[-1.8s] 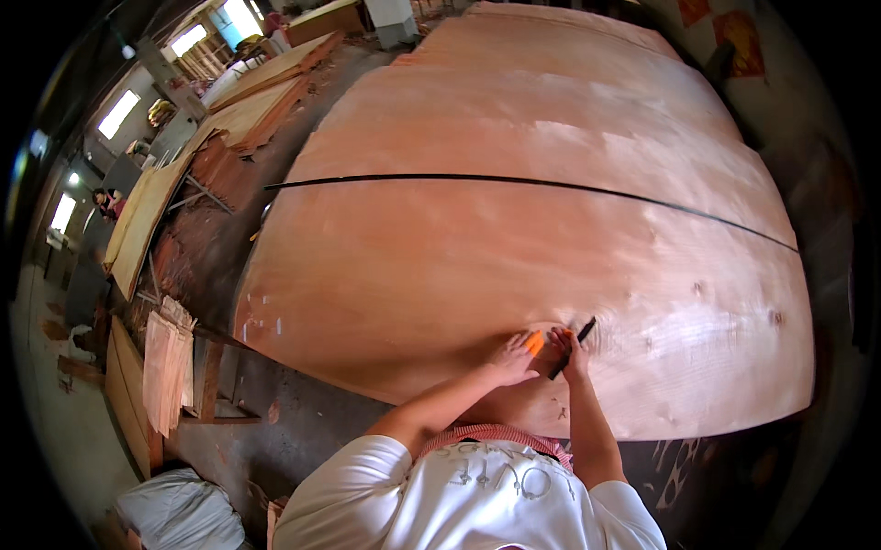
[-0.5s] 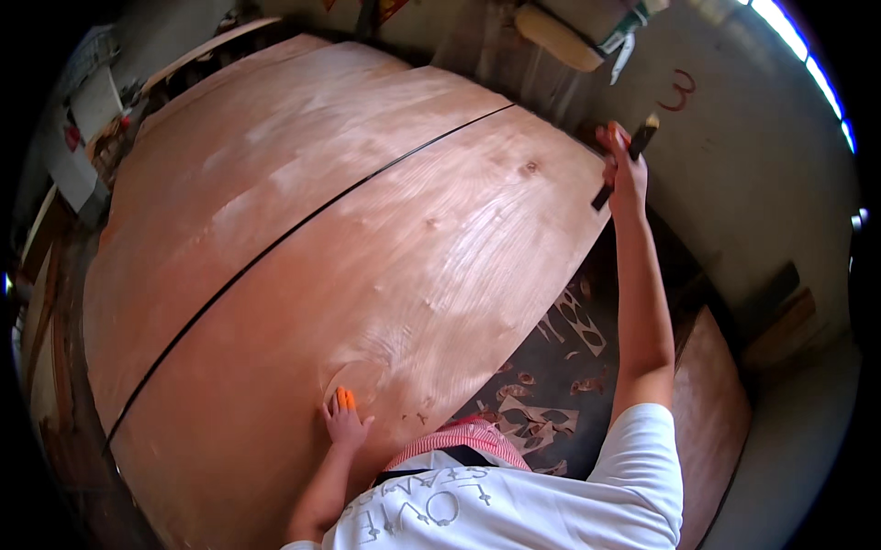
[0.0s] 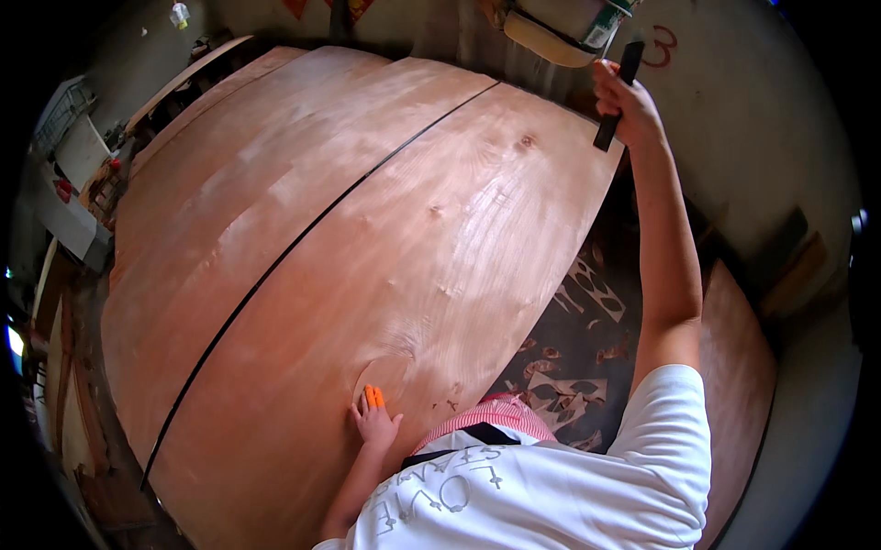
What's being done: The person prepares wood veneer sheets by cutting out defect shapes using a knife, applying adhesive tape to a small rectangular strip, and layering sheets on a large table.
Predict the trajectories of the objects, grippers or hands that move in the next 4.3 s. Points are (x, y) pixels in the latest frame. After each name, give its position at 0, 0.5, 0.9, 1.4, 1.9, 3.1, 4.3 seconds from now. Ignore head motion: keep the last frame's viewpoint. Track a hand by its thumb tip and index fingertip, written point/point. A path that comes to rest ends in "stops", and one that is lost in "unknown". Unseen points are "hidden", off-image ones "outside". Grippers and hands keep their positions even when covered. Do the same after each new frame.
black-handled knife: (618, 95) (586, 192) (607, 99) (634, 100) (650, 97) (435, 355) (438, 346)
white perforated tape strip: (606, 45) (592, 94) (569, 81) (593, 150) (593, 109) (411, 357) (407, 359)
left hand: (399, 417)/(375, 391) (399, 418)/(375, 392) (399, 418)/(375, 392) (401, 416)/(377, 391) (404, 416)/(379, 391) (420, 397)/(403, 374) (409, 392)/(392, 372)
right hand: (602, 68)/(599, 71) (573, 181)/(561, 182) (594, 78)/(580, 71) (615, 88)/(602, 86) (633, 85)/(626, 82) (420, 359)/(421, 363) (426, 356)/(430, 361)

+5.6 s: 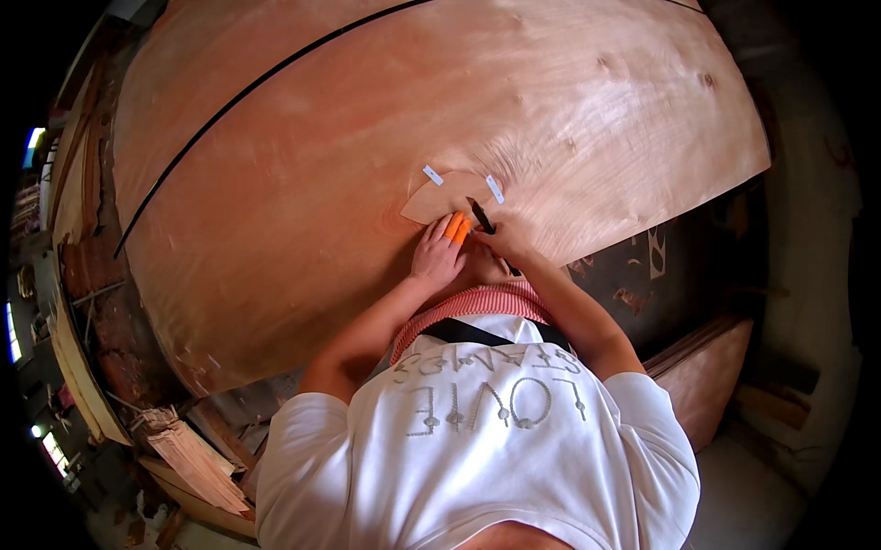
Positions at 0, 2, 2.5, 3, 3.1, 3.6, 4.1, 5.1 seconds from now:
black-handled knife: (490, 230) (441, 215) (482, 234) (558, 223) (558, 229) (538, 240) (416, 313) (276, 393)
left hand: (463, 252)/(464, 222) (413, 241)/(409, 218) (446, 302)/(447, 275) (343, 258)/(315, 238) (346, 260)/(316, 239) (372, 303)/(342, 290) (384, 433)/(374, 431) (305, 471)/(306, 466)
right hand: (474, 234)/(476, 239) (420, 214)/(422, 217) (469, 242)/(468, 243) (564, 231)/(561, 203) (562, 236)/(559, 208) (539, 246)/(537, 226) (479, 327)/(473, 324) (279, 399)/(280, 394)

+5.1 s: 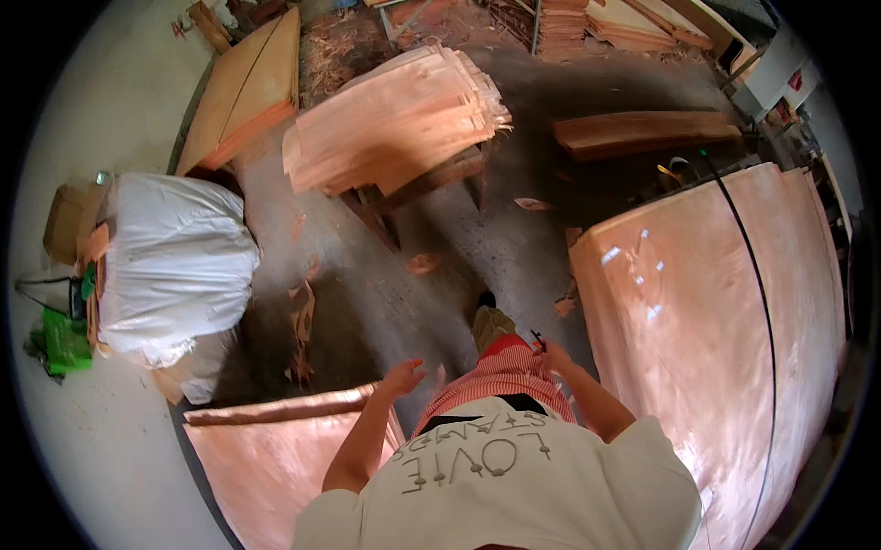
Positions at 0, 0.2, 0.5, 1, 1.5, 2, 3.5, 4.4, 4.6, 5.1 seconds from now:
black-handled knife: (542, 345) (522, 296) (519, 263) (513, 321) (499, 316) hidden (465, 521) outside outside outside
rectangular veneer strip: hidden hidden hidden (388, 111) (383, 108) (433, 137) (632, 537) outside outside outside
left hand: (425, 373)/(420, 364) (403, 332)/(398, 327) (386, 204)/(385, 199) (391, 134)/(390, 114) (378, 110)/(381, 109) (427, 138)/(433, 139) (644, 537)/(639, 537) outside outside outside
right hand: (537, 349)/(536, 346) (523, 301)/(523, 301) (515, 265)/(513, 267) (501, 317)/(500, 321) (490, 314)/(491, 312) (483, 392)/(479, 390) (475, 525)/(479, 523) outside outside outside

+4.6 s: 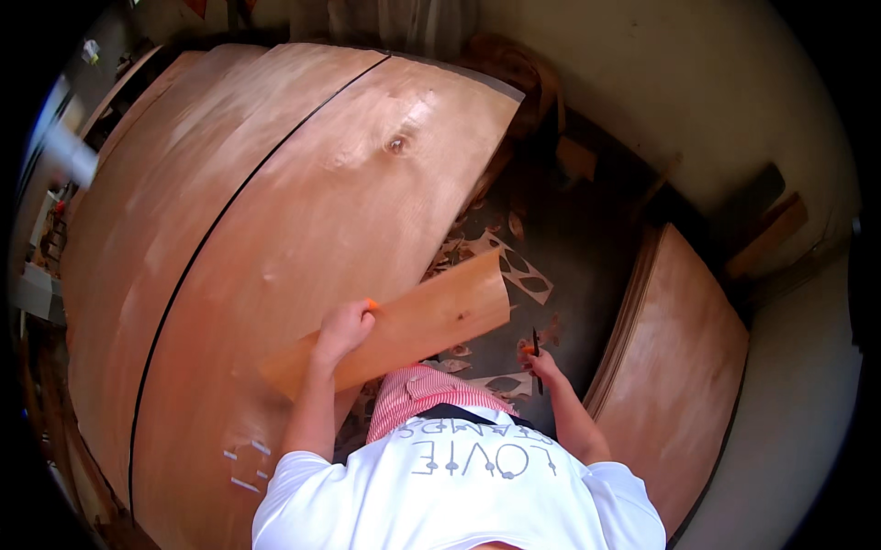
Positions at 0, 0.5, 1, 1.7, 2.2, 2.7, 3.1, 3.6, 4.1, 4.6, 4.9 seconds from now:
black-handled knife: (537, 360) (521, 226) (460, 123) (450, 134) (425, 132) (406, 173) (428, 153) (397, 148) (444, 154) (407, 125) (410, 125)
rectangular veneer strip: (394, 330) (389, 250) (411, 203) (409, 212) (389, 210) (391, 209) (394, 210) (392, 213) (393, 206) (388, 202) (393, 208)
left hand: (367, 312)/(373, 309) (370, 221)/(371, 220) (384, 198)/(384, 202) (381, 194)/(378, 191) (399, 175)/(383, 165) (388, 180)/(374, 171) (398, 168)/(375, 170) stops
right hand: (528, 354)/(523, 347) (520, 227)/(515, 225) (462, 125)/(460, 122) (448, 144)/(443, 142) (424, 139)/(428, 135) (422, 170)/(415, 173) (434, 143)/(433, 148) (405, 143)/(403, 149) (460, 151)/(446, 150) (415, 131)/(406, 123) (424, 128)/(407, 121)

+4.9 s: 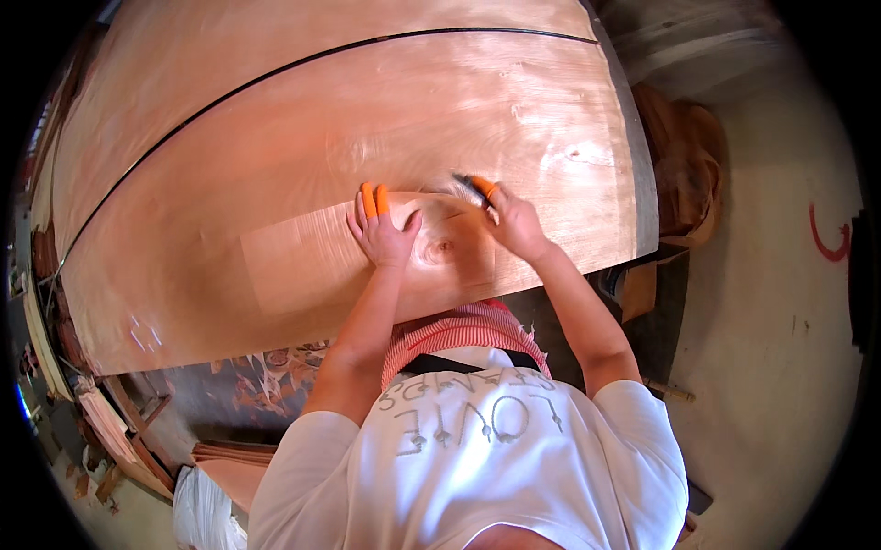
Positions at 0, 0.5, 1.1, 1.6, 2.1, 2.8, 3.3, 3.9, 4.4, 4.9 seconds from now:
black-handled knife: (476, 190) (470, 296) (420, 317) (404, 297) (383, 288) (121, 412) (129, 408) (212, 321) (297, 276) (463, 274)
rectangular veneer strip: (365, 254) (345, 276) (223, 109) (278, 73) stops
white perforated tape strip: hidden hidden hidden hidden hidden (129, 386) (145, 416) (207, 339) (306, 308) (432, 269)
left hand: (417, 213)/(384, 189) (312, 232)/(309, 224) (166, 203)/(158, 190) unknown
right hand: (487, 210)/(478, 181) (473, 312)/(470, 283) (417, 325)/(414, 309) (399, 298)/(394, 290) (382, 296)/(371, 288) (136, 435)/(137, 426) (147, 430)/(154, 423) (190, 326)/(197, 324) (281, 292)/(285, 284) (444, 282)/(442, 287)

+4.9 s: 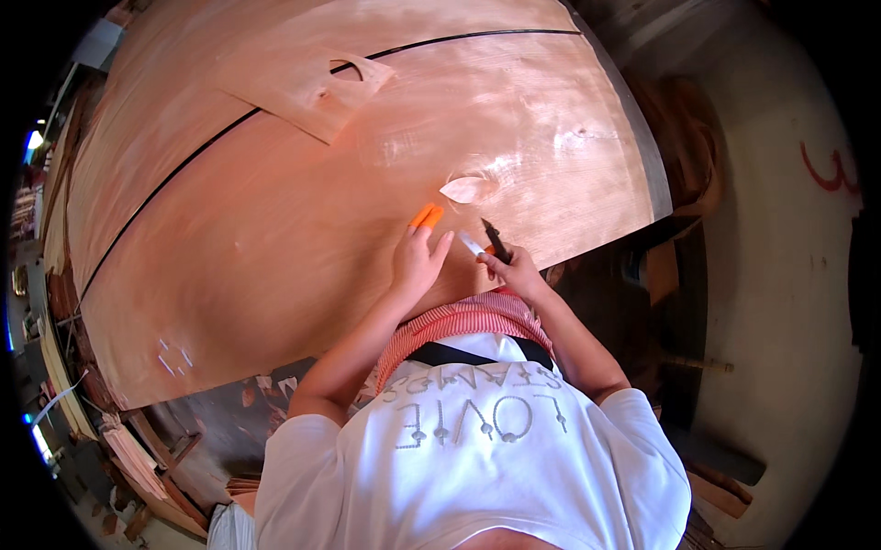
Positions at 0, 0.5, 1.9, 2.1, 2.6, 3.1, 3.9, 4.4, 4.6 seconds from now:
black-handled knife: (500, 247) (541, 219) (508, 201) (471, 201) (464, 192) (447, 195) (528, 203) (470, 171) (470, 171)
white perforated tape strip: (471, 245) (522, 218) (480, 196) (446, 193) (452, 192) (473, 194) (508, 197) hidden hidden
left hand: (452, 239)/(438, 220) (489, 235)/(482, 196) (470, 228)/(462, 197) (451, 225)/(441, 193) (448, 233)/(442, 195) (447, 246)/(440, 210) (464, 214)/(458, 185) (459, 208)/(459, 180) (455, 205)/(452, 173)
right hand: (483, 257)/(481, 264) (526, 225)/(523, 232) (491, 202)/(490, 206) (453, 196)/(454, 202) (455, 204)/(460, 207) (455, 206)/(449, 202) (516, 200)/(508, 198) (465, 182)/(475, 177) (465, 184)/(475, 178)

